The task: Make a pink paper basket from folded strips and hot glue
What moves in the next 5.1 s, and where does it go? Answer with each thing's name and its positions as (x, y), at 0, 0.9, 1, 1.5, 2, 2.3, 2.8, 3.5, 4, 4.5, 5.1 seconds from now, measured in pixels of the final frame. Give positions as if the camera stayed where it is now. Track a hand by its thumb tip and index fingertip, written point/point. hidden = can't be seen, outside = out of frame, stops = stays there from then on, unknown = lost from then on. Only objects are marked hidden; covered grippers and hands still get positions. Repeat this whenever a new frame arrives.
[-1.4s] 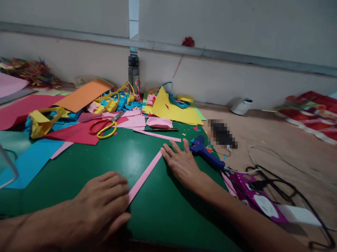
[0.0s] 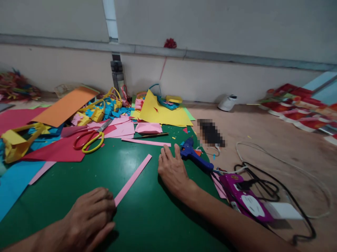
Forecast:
folded pink paper strip: (130, 183) (106, 169) stops
pink folded paper basket: (149, 128) (152, 128) (152, 127) (149, 149) (149, 175) (155, 162) (158, 157) (154, 161) (155, 165) (156, 171) (152, 167)
left hand: (112, 220)/(122, 216) (148, 129)/(146, 134) (146, 129)/(146, 133) (133, 151)/(136, 154) (142, 159)/(141, 165) (134, 149)/(143, 148) (146, 163)/(153, 153) (148, 158)/(148, 160) (156, 170)/(155, 172) (164, 181)/(169, 185) (160, 175)/(165, 179)
right hand: (162, 161)/(159, 153) (164, 176)/(159, 166) (163, 175)/(159, 165) (167, 159)/(162, 157) (159, 168)/(160, 168) (164, 160)/(165, 165) (164, 162)/(166, 167) (159, 170)/(156, 169) (157, 174)/(154, 170) unknown

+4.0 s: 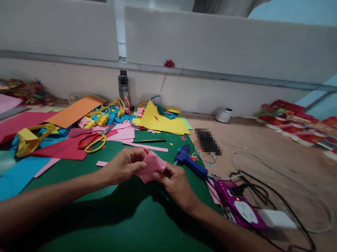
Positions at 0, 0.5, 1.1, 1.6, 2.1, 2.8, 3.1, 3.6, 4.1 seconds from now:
pink folded paper basket: (151, 165) (152, 169) (149, 167) (143, 161) (147, 164) (148, 164) (146, 160) (148, 159) (147, 161)
left hand: (151, 166)/(150, 169) (157, 174)/(162, 180) (154, 171)/(159, 176) (156, 176)/(154, 174) (151, 167)/(153, 172) (142, 160)/(144, 165) (150, 178)/(159, 181) (151, 158)/(150, 173) (147, 156)/(146, 169)

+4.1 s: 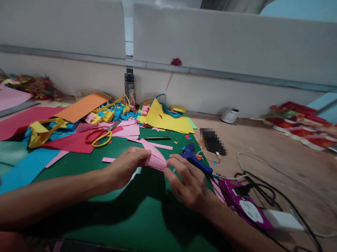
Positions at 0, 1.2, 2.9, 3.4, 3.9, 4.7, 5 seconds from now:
pink folded paper basket: (154, 157) (157, 150) (144, 160) (166, 158) (159, 164) (154, 173) (157, 171)
left hand: (154, 152)/(153, 164) (156, 148)/(149, 157) (146, 144)/(148, 150) (166, 130)/(178, 113) (151, 165)/(164, 155) (153, 177)/(164, 157) (153, 175)/(165, 159)
right hand: (171, 175)/(161, 173) (161, 166)/(164, 170) (173, 163)/(158, 159) (170, 163)/(166, 170) (155, 173)/(150, 171) (151, 187)/(144, 187) (156, 176)/(149, 187)

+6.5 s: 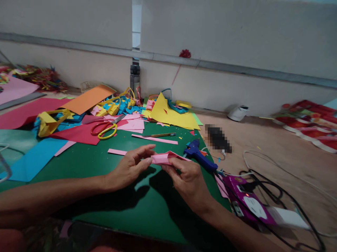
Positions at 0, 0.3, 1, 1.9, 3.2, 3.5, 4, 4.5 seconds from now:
folded pink paper strip: (120, 152) (120, 152) (120, 152) (120, 152) (159, 139) (158, 139) (156, 146) (152, 145)
pink folded paper basket: (165, 159) (163, 159) (160, 156) (152, 147) (132, 136) (146, 142) (159, 148) (156, 142)
left hand: (153, 158)/(157, 146) (155, 168)/(165, 160) (146, 151)/(143, 154) (151, 155)/(147, 160) (129, 137)/(132, 128) (155, 144)/(155, 147) (162, 148)/(155, 155) (158, 145)/(154, 149)
right hand: (162, 163)/(160, 168) (158, 166)/(153, 168) (177, 157)/(170, 146) (179, 155)/(176, 148) (163, 163)/(163, 155) (160, 166)/(158, 159) (158, 169)/(152, 162) (156, 176)/(151, 165)

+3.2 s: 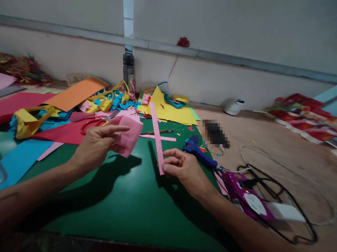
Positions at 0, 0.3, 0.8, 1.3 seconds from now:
folded pink paper strip: (157, 139) (156, 138) (154, 146) (150, 145)
pink folded paper basket: (126, 135) (143, 141) (157, 148) (154, 142)
left hand: (123, 137)/(127, 126) (153, 143)/(153, 147) (161, 148)/(153, 157) (157, 145)/(152, 149)
right hand: (162, 164)/(161, 155) (159, 168)/(157, 160) (157, 172)/(150, 164) (155, 179)/(149, 167)

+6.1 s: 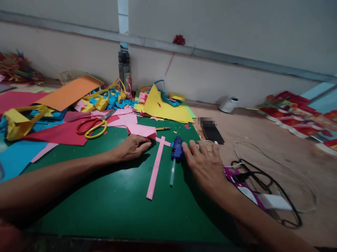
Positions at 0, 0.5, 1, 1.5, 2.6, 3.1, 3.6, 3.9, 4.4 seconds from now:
folded pink paper strip: (156, 167) (156, 167) (149, 165) (146, 152) (231, 122) (239, 130) (235, 134) (239, 141) (234, 144)
pink folded paper basket: (142, 131) (141, 131) (140, 130) (144, 130) (155, 138) (156, 142) (155, 141) (153, 141) (152, 143)
left hand: (150, 143)/(148, 151) (149, 146)/(153, 144) (149, 145)/(154, 143) (154, 140)/(151, 145) (155, 146)/(147, 136) (155, 150)/(155, 148) (153, 148)/(155, 151) (154, 148)/(159, 152) (153, 149)/(160, 152)
right hand: (194, 154)/(184, 145) (163, 144)/(161, 136) (167, 145)/(165, 144) (162, 123)/(160, 122) (184, 145)/(177, 146) (176, 157)/(169, 159) (174, 158)/(166, 160) (173, 161)/(165, 164) (172, 161)/(165, 163)

